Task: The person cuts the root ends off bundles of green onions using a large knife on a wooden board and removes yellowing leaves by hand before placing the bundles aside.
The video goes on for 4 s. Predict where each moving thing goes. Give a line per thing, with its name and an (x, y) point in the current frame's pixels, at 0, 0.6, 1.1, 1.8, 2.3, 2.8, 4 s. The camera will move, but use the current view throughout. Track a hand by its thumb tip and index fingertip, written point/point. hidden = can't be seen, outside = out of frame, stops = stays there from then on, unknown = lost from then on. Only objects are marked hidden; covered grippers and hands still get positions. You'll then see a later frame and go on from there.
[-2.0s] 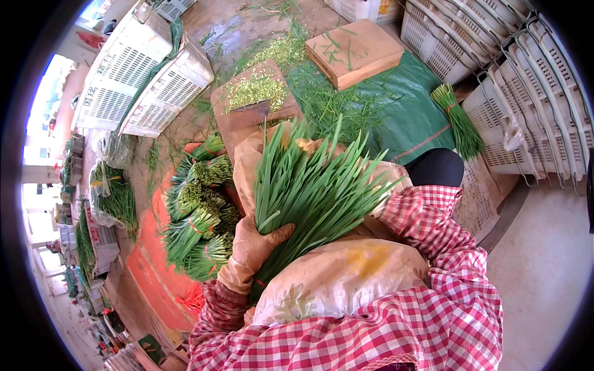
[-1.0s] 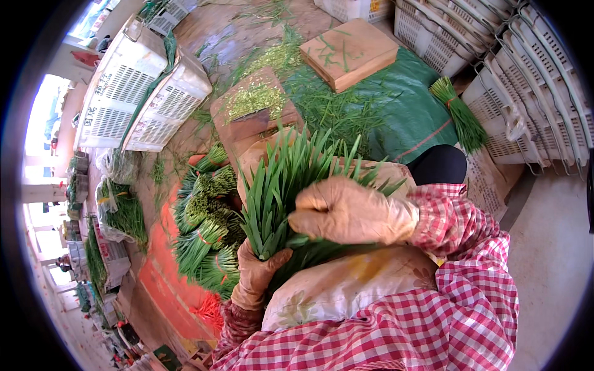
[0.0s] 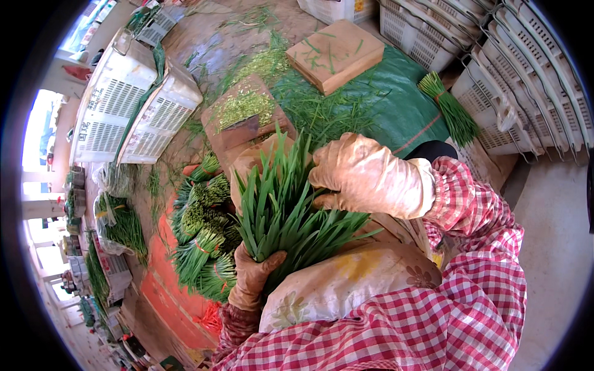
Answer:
green onion bundle with red band: (283, 223) (285, 219) (284, 218) (275, 223) (276, 223) (275, 223) (266, 225)
left hand: (284, 255)/(275, 235) (292, 250)/(276, 227) (271, 238)/(270, 230) (251, 231)/(254, 221) (253, 240)/(249, 225) (258, 243)/(256, 233) (243, 216)/(250, 213)
right hand: (323, 201)/(325, 178) (301, 209)/(317, 194) (408, 107)/(394, 121) (355, 192)/(350, 178) (397, 157)/(391, 164) (349, 180)/(350, 190) (347, 223)/(334, 214)

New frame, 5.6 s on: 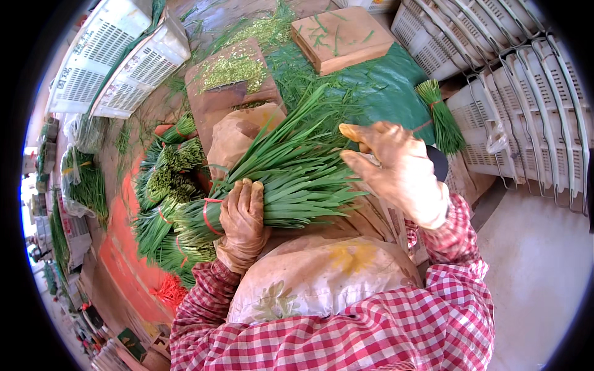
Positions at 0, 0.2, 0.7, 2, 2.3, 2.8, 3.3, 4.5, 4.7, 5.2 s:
green onion bundle with red band: (269, 190) (270, 190) (272, 189) (270, 187) (270, 185) (255, 217) (158, 138) (206, 152) (203, 156) (199, 159)
right hand: (344, 159)/(349, 138) (324, 150)/(331, 128) (338, 157)/(342, 143) (333, 248)/(348, 248) (273, 201)/(251, 136) (279, 238)/(252, 175) (186, 187)/(155, 112) (248, 102)/(244, 87) (257, 98)/(257, 92) (267, 110)/(273, 107)

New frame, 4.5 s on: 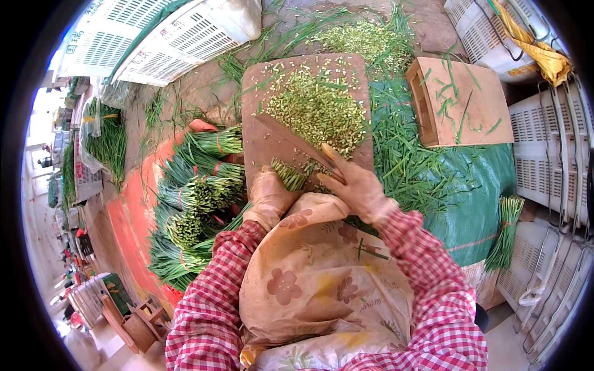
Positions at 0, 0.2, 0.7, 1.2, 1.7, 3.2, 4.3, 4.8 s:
green onion bundle with red band: (249, 210) (242, 212) (230, 210) (229, 211) (230, 204) (133, 319) hidden hidden
large cleaver knife: (295, 141) (304, 160) (303, 178) (297, 171) (271, 143) (304, 128) (297, 139) (297, 139)
left hand: (302, 192)/(272, 173) (297, 191)/(276, 176) (298, 187)/(280, 172) (304, 187)/(283, 174) (304, 182)/(282, 168) (256, 279)/(234, 238) (267, 221)/(254, 200) (260, 206)/(249, 190)
right hand: (327, 180)/(327, 148) (345, 197)/(347, 184) (350, 209)/(359, 206) (347, 212)/(353, 199) (302, 170)/(311, 170) (367, 165)/(358, 143) (482, 234)/(484, 231) (481, 216)/(510, 202)

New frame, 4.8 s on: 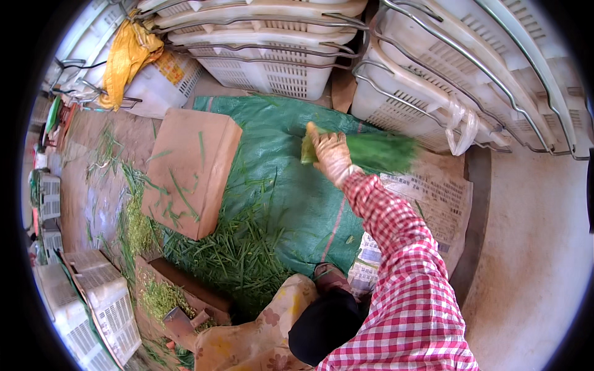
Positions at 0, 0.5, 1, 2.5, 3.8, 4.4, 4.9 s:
green onion bundle with red band: (360, 151) (290, 174) outside outside outside outside outside
left hand: (206, 364)/(199, 361) outside outside outside outside outside outside
right hand: (316, 173)/(314, 124) (287, 192)/(297, 139) outside outside outside outside outside

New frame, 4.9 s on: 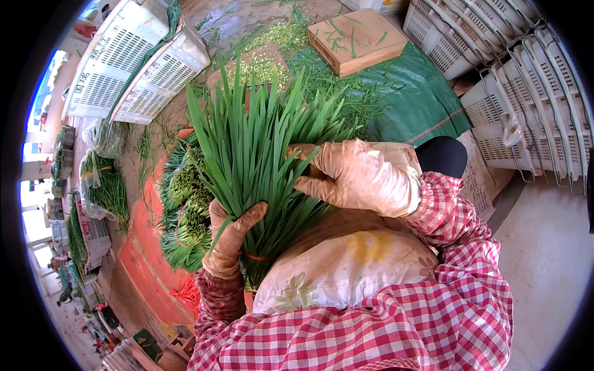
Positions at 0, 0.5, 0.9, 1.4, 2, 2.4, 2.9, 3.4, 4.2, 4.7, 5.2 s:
green onion bundle with red band: (260, 181) (263, 180) (269, 177) (279, 177) (263, 179) (260, 184) (257, 182) (273, 159) (329, 172) (339, 185) (340, 185)
left hand: (263, 205)/(257, 188) (268, 208)/(262, 192) (274, 202)/(268, 188) (275, 200)/(271, 186) (241, 191)/(247, 177) (240, 196)/(241, 179) (225, 200)/(238, 187) (271, 186)/(261, 168) (318, 220)/(328, 174) (326, 206)/(342, 186) (325, 210)/(343, 189)
right hand: (305, 183)/(296, 151) (311, 186)/(305, 172) (315, 182)/(319, 181) (340, 136)/(345, 109) (371, 136)/(369, 134) (289, 204)/(285, 202) (332, 213)/(339, 223) (341, 164)/(316, 132) (397, 132)/(381, 122) (421, 141)/(413, 135) (369, 166)/(371, 162)

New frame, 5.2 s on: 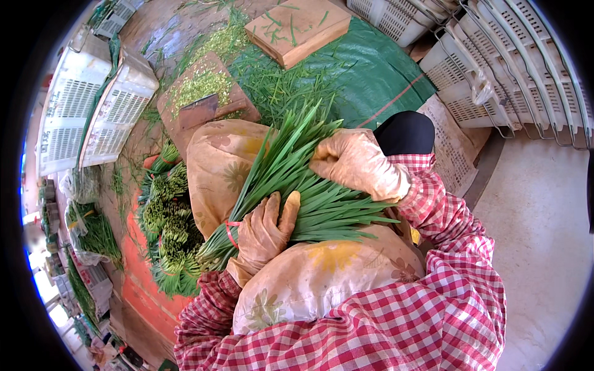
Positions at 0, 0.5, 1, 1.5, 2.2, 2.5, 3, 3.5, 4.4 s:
left hand: (281, 218)/(293, 194) (280, 223)/(291, 200) (278, 222)/(289, 202) (280, 218)/(294, 198) (285, 219)/(296, 200) (284, 221)/(293, 202) (270, 221)/(278, 201) (263, 224)/(272, 202) (267, 225)/(277, 203)
right hand: (312, 165)/(316, 159) (337, 126)/(335, 118) (364, 98)/(360, 104) (341, 152)/(338, 149) (290, 178)/(293, 174) (295, 182)/(304, 192) (319, 133)/(310, 126) (345, 189)/(353, 179) (300, 172)/(318, 161)

